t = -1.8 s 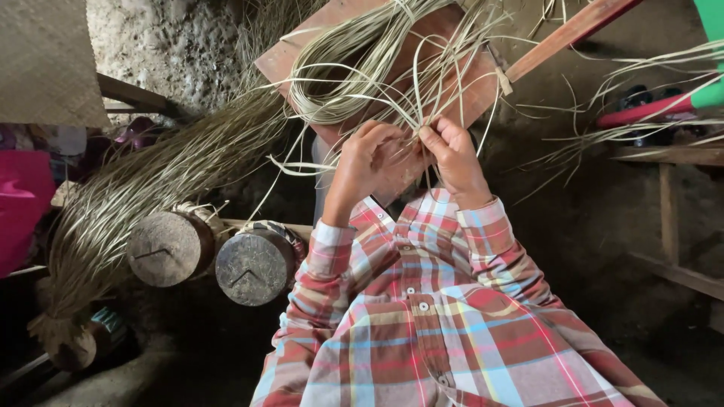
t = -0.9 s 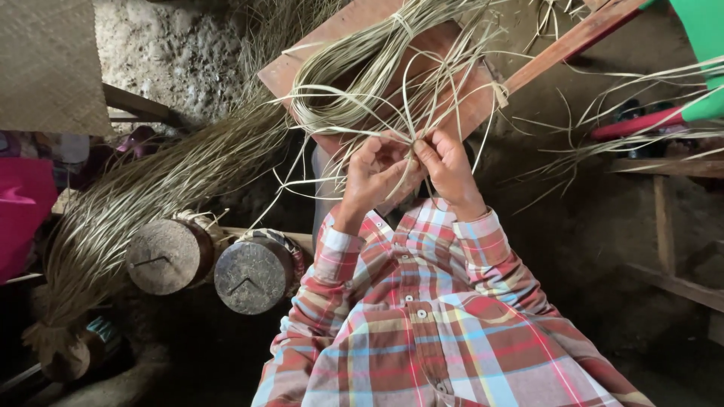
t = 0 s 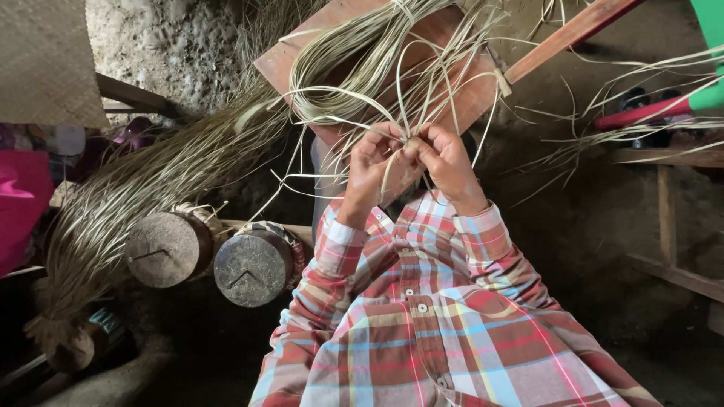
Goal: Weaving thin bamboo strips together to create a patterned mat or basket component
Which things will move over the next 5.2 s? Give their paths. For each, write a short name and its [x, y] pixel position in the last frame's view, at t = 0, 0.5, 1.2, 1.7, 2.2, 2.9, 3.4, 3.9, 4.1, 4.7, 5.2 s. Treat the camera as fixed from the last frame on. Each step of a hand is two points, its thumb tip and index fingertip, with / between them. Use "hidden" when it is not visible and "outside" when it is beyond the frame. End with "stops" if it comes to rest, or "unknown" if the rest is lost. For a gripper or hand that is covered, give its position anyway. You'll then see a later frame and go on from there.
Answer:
interwoven bamboo strips: [406, 139] [404, 145] [403, 146] [399, 152] [395, 160] [385, 150] [400, 155] [403, 153] [402, 156] [400, 153] [383, 141]
left hand: [414, 151]/[403, 130] [421, 171]/[418, 127] [429, 170]/[424, 133] [425, 173]/[420, 150] [423, 182]/[415, 152] [398, 161]/[406, 141] [418, 163]/[423, 145] [427, 176]/[420, 145] [426, 189]/[415, 144] [421, 171]/[419, 143] [378, 153]/[381, 136]
right hand: [406, 136]/[403, 143] [400, 146]/[403, 151] [403, 140]/[404, 139] [401, 152]/[405, 154] [405, 165]/[400, 168] [424, 156]/[419, 147] [391, 198]/[395, 126] [390, 192]/[392, 128] [382, 197]/[387, 128] [396, 159]/[405, 150] [663, 106]/[700, 95]

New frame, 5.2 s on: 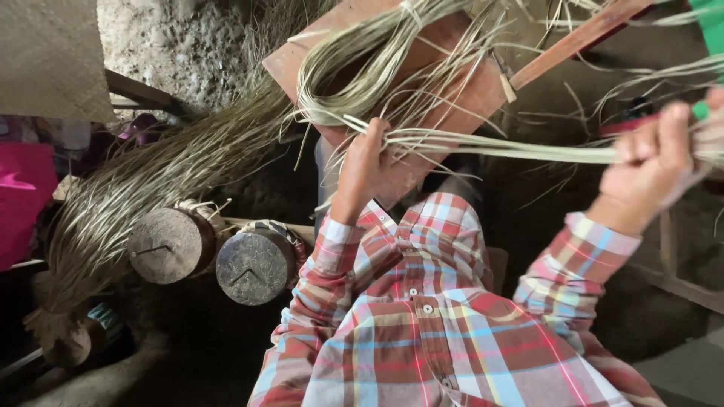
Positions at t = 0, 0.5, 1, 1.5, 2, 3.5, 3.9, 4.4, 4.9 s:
interwoven bamboo strips: [390, 138] [425, 155] [408, 145] [431, 153] [440, 170] [403, 163] [406, 164] [408, 160] [421, 165]
left hand: [385, 150]/[388, 132] [420, 161]/[423, 144] [408, 160]/[399, 138] [425, 157]/[424, 148] [410, 136]/[396, 125] [345, 101]/[372, 123] [352, 98]/[381, 127] [344, 107]/[381, 128] [344, 34]/[370, 61]
right hand: [671, 107]/[709, 97] [461, 185]/[498, 98] [462, 173]/[463, 157] [433, 170]/[438, 107] [428, 192]/[441, 159] [409, 176]/[413, 180] [409, 166]/[408, 158] [399, 171]/[399, 159] [417, 173]/[419, 171]

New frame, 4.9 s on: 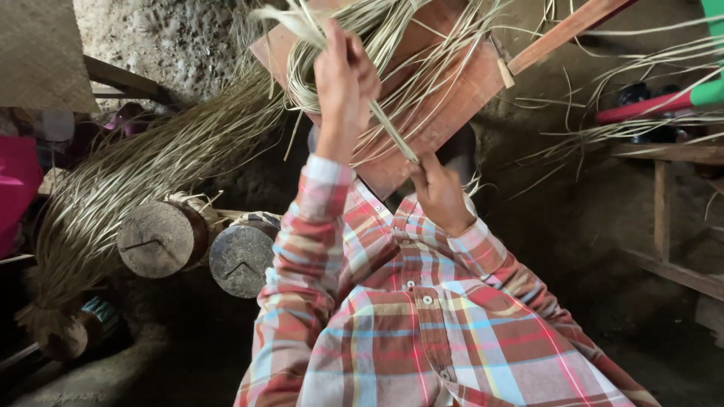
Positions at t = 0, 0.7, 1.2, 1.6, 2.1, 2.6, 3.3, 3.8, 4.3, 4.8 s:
interwoven bamboo strips: [414, 159] [396, 134] [393, 135] [393, 134] [393, 137] [398, 152] [398, 139] [399, 139] [404, 143] [395, 140]
looped, tied bundle of strips: [358, 34] [358, 34] [358, 34] [358, 34] [358, 34] [358, 34] [358, 34] [358, 34] [346, 23] [326, 12]
left hand: [333, 23]/[360, 52] [392, 124]/[397, 136] [394, 123]/[399, 127] [391, 121]/[398, 131] [403, 132]/[405, 131] [392, 133]/[398, 135] [397, 127]/[403, 127] [395, 130]/[392, 124] [310, 82]/[313, 62] [372, 118]/[365, 112]
right hand: [410, 168]/[413, 165] [396, 142]/[403, 146] [396, 151]/[398, 146] [401, 155]/[396, 135] [400, 151]/[397, 138] [412, 183]/[412, 172] [398, 156]/[398, 143] [402, 153]/[399, 143] [403, 148]/[403, 160] [397, 152]/[391, 146]

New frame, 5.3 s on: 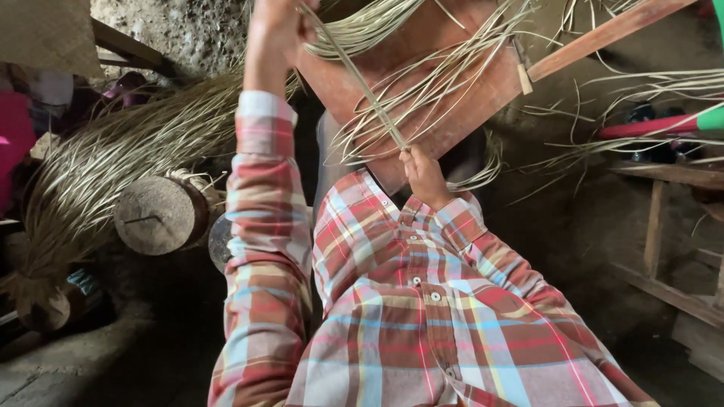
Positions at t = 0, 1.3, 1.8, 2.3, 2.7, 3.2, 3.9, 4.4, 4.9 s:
interwoven bamboo strips: [404, 147] [389, 152] [396, 141] [401, 145] [406, 155] [412, 156] [403, 148] [403, 148] [408, 154]
looped, tied bundle of strips: [351, 17] [351, 17] [351, 17] [351, 17] [351, 17] [351, 17] outside outside outside
small bunch of loose strips: [436, 74] [441, 79] [443, 66] [445, 51] [448, 36] [447, 41] outside outside outside
left hand: [299, 3]/[310, 3] [421, 97]/[414, 92] unknown
right hand: [404, 153]/[404, 162] [398, 168]/[404, 173] [400, 148]/[400, 131] [399, 151]/[398, 129] [400, 162]/[400, 162] [404, 163]/[405, 167] [405, 155]/[402, 129] [404, 157]/[401, 132] [407, 161]/[405, 135]

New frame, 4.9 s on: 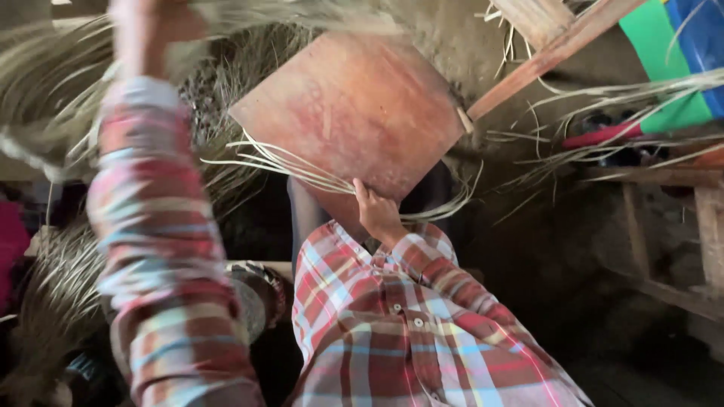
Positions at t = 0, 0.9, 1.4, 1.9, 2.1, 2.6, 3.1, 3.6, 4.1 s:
interwoven bamboo strips: [362, 194] [375, 198] [357, 189] [358, 189] [366, 193] [369, 180] [370, 187] [364, 185] [364, 182]
looped, tied bundle of strips: [113, 51] [426, 79] [415, 72] [425, 85] stops
small bunch of loose strips: [366, 27] [396, 53] [358, 85] [373, 59] [356, 55] [372, 114] stops
left hand: [144, 16]/outside [402, 27]/[381, 34] [338, 16]/[337, 36] outside/[349, 3] [355, 54]/[360, 58] [344, 157]/[345, 180] [253, 62]/[260, 86] [355, 190]/[359, 186] [359, 188]/[363, 183]
right hand: [363, 201]/[356, 177] [357, 206]/[363, 208] [362, 198]/[355, 175] [364, 198]/[356, 175] [358, 199]/[359, 194] [369, 189]/[371, 180] [370, 192]/[380, 193] [364, 189]/[373, 190] [366, 191]/[371, 192]

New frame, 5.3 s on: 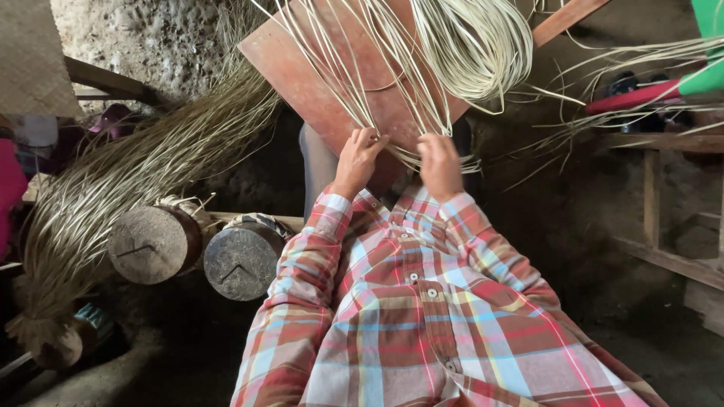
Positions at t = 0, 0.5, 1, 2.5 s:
interwoven bamboo strips: [388, 145] [398, 137] [403, 117] [395, 151]
left hand: [377, 146]/[386, 140] [378, 149]/[388, 129] [396, 159]/[391, 149] [396, 148]/[400, 141]
right hand: [421, 144]/[421, 141] [412, 142]/[417, 139] [408, 146]/[412, 128] [474, 214]/[475, 213]

